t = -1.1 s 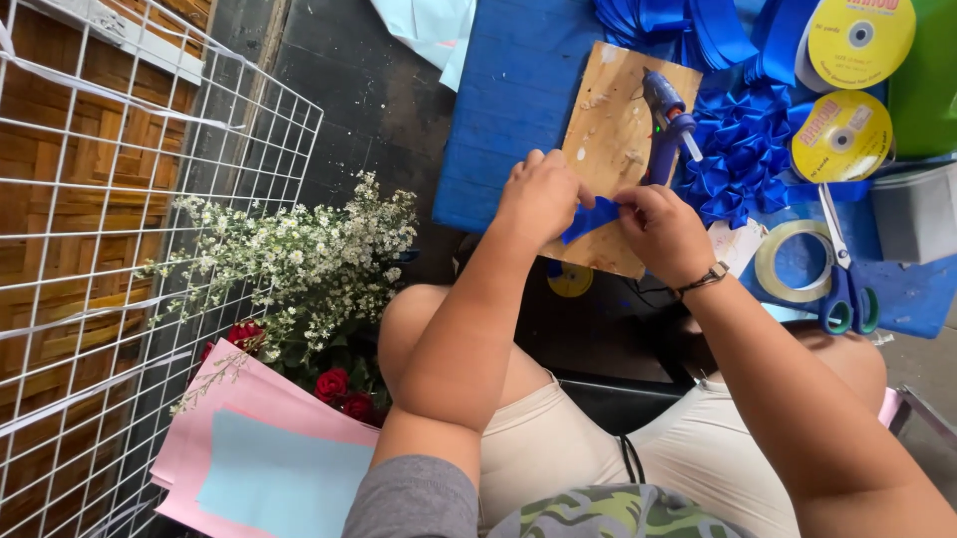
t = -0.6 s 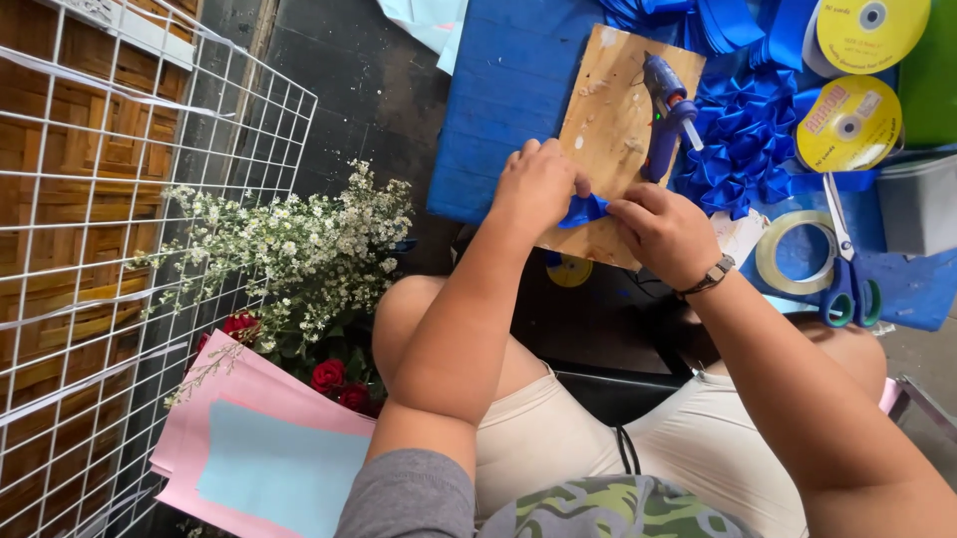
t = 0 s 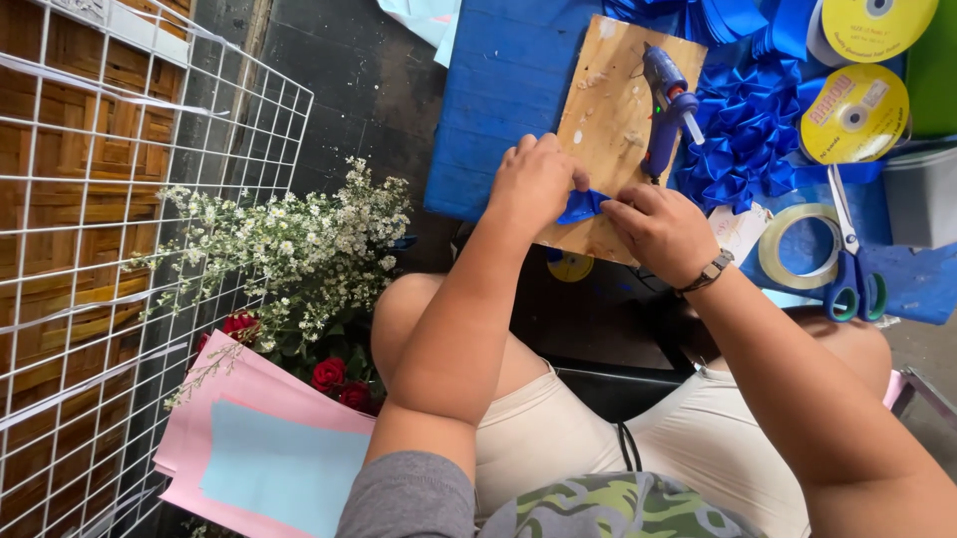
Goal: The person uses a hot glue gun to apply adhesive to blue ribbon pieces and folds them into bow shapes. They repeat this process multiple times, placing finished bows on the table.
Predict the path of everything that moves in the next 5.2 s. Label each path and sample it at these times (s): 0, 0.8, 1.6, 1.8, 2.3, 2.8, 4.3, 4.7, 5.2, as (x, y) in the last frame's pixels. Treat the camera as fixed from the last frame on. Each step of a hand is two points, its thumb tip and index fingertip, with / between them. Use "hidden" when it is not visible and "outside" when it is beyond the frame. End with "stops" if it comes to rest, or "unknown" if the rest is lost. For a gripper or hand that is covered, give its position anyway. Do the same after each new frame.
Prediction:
blue satin ribbon piece: (583, 205) (599, 206) (610, 204) (627, 193) (667, 204) (698, 210) (713, 190) stops
left hand: (564, 190)/(579, 192) (591, 194)/(578, 205) (601, 183)/(594, 184) (614, 189)/(607, 187) (666, 171)/(668, 154) (686, 186)/(683, 163) (716, 222)/(689, 125) (711, 221)/(684, 125) (716, 221)/(675, 118)
right hand: (612, 213)/(610, 210) (630, 209)/(614, 200) (664, 210)/(645, 192) (685, 230)/(671, 210) (688, 263)/(711, 239) (713, 250)/(720, 242) (720, 229)/(769, 194) (725, 231)/(715, 230) (732, 237)/(715, 235)

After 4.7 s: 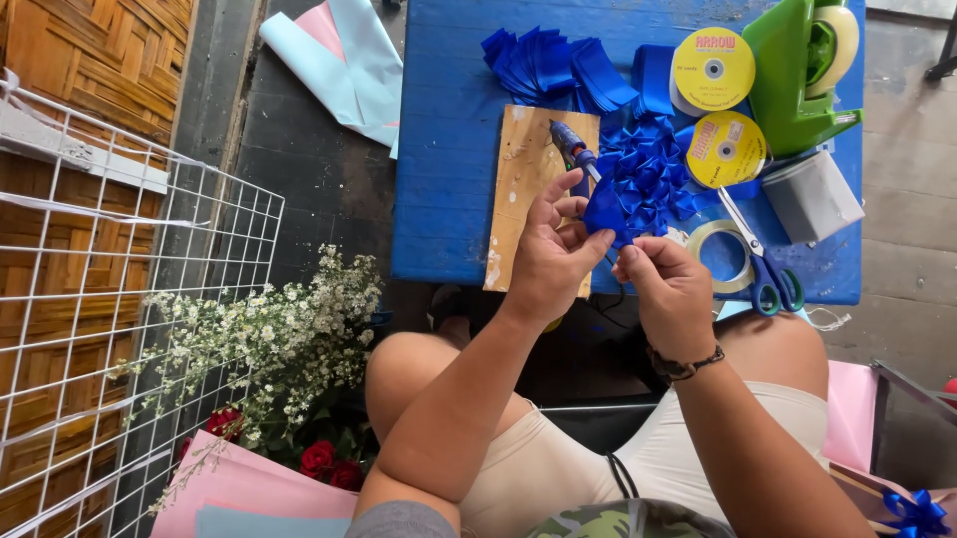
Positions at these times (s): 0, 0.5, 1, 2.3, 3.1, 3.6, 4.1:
blue satin ribbon piece: (606, 214) (603, 215) (610, 223) (627, 221) (618, 219) (619, 226) (614, 227)
left hand: (610, 240)/(572, 172) (613, 238)/(565, 168) (614, 249)/(571, 172) (613, 247)/(575, 170) (610, 244)/(567, 168) (615, 253)/(610, 203) (608, 250)/(603, 198)
right hand: (628, 248)/(622, 249) (633, 251)/(621, 252) (632, 254)/(624, 253) (629, 243)/(639, 236) (629, 242)/(631, 234) (646, 222)/(651, 196) (648, 226)/(648, 217)

